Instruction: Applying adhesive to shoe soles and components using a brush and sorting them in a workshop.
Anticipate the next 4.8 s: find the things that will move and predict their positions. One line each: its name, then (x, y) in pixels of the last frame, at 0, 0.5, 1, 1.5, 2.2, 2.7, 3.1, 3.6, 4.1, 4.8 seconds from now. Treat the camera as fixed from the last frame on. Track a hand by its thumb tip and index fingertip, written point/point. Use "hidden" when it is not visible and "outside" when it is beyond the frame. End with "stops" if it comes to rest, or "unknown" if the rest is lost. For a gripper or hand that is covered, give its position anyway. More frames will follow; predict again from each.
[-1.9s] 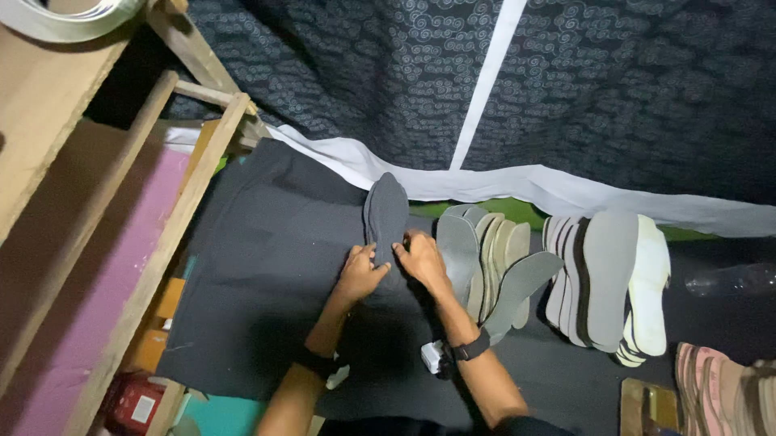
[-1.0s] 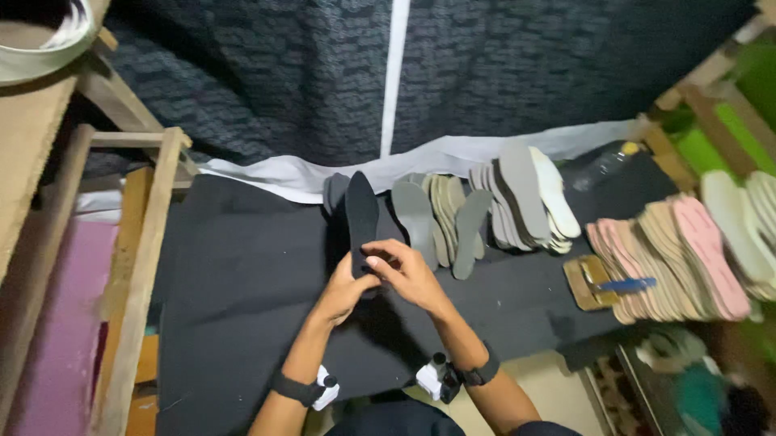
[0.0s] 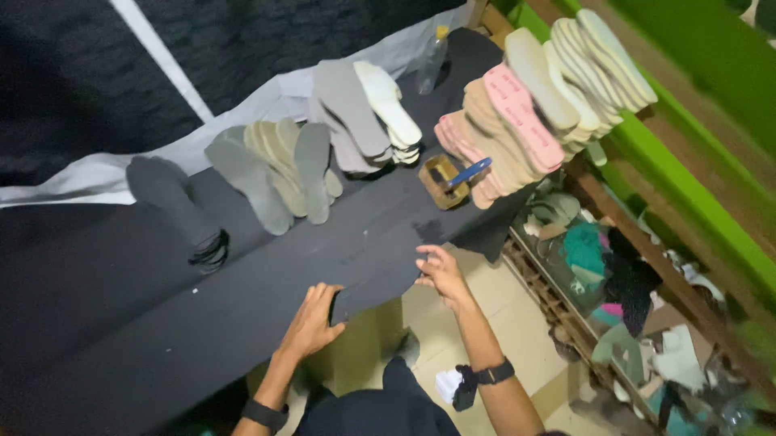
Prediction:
dark gray insole: (377, 286) (410, 259) (406, 246) (396, 247) stops
blue-handled glue brush: (464, 176) (464, 176) (464, 176) (458, 183) (456, 169) (461, 168) (474, 158) (438, 205) (411, 225) (433, 207)
left hand: (345, 327)/(341, 287) (395, 294)/(381, 258) (386, 276)/(369, 253) (384, 276)/(366, 256) (386, 273)/(368, 253) (384, 269)/(368, 248) (379, 277)/(362, 253) stops
right hand: (418, 263)/(416, 250) (440, 253)/(442, 230) (442, 228)/(449, 215) (459, 176)/(465, 175) (464, 163)/(462, 156) (468, 163)/(471, 155) (477, 158)/(488, 157) (444, 199)/(452, 196) (412, 221)/(418, 219) (430, 204)/(440, 202)

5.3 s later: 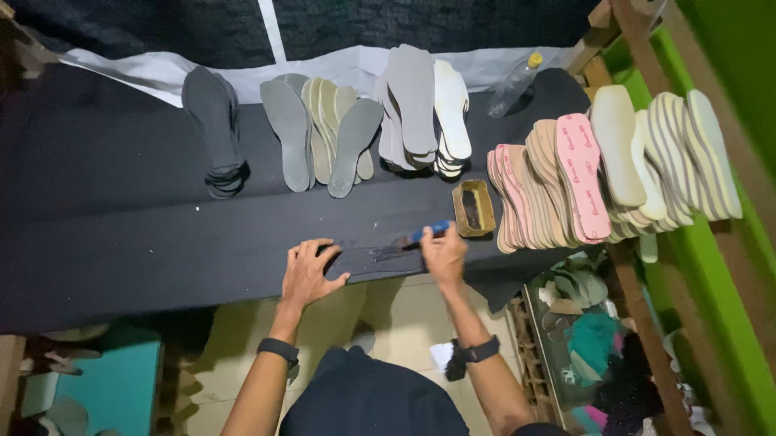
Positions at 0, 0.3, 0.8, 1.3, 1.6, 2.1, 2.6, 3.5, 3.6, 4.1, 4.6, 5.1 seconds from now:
blue-handled glue brush: (424, 235) (419, 233) (447, 226) (452, 227) (417, 232) (430, 234) (446, 237) (447, 239) (466, 236) (464, 238) (457, 241) (447, 241)
right hand: (426, 230)/(439, 232) (421, 227)/(432, 231) (448, 222)/(460, 224) (455, 221)/(465, 224) (423, 226)/(432, 228) (436, 228)/(444, 229) (450, 233)/(458, 235) (449, 235)/(460, 239) (465, 233)/(476, 234) (466, 234)/(476, 236) (459, 237)/(468, 240) (452, 237)/(461, 236)

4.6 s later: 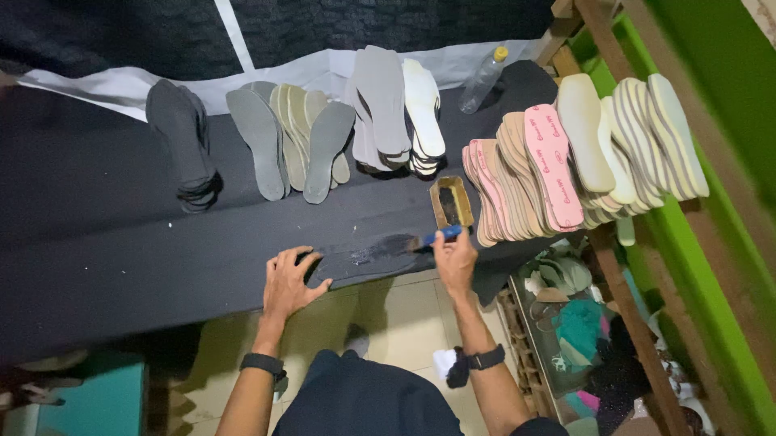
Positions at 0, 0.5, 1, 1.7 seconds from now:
blue-handled glue brush: (436, 237) (427, 238) (482, 200) (469, 203)
right hand: (439, 233)/(448, 236) (431, 233)/(440, 232) (487, 197)/(494, 200) (471, 199)/(482, 202)

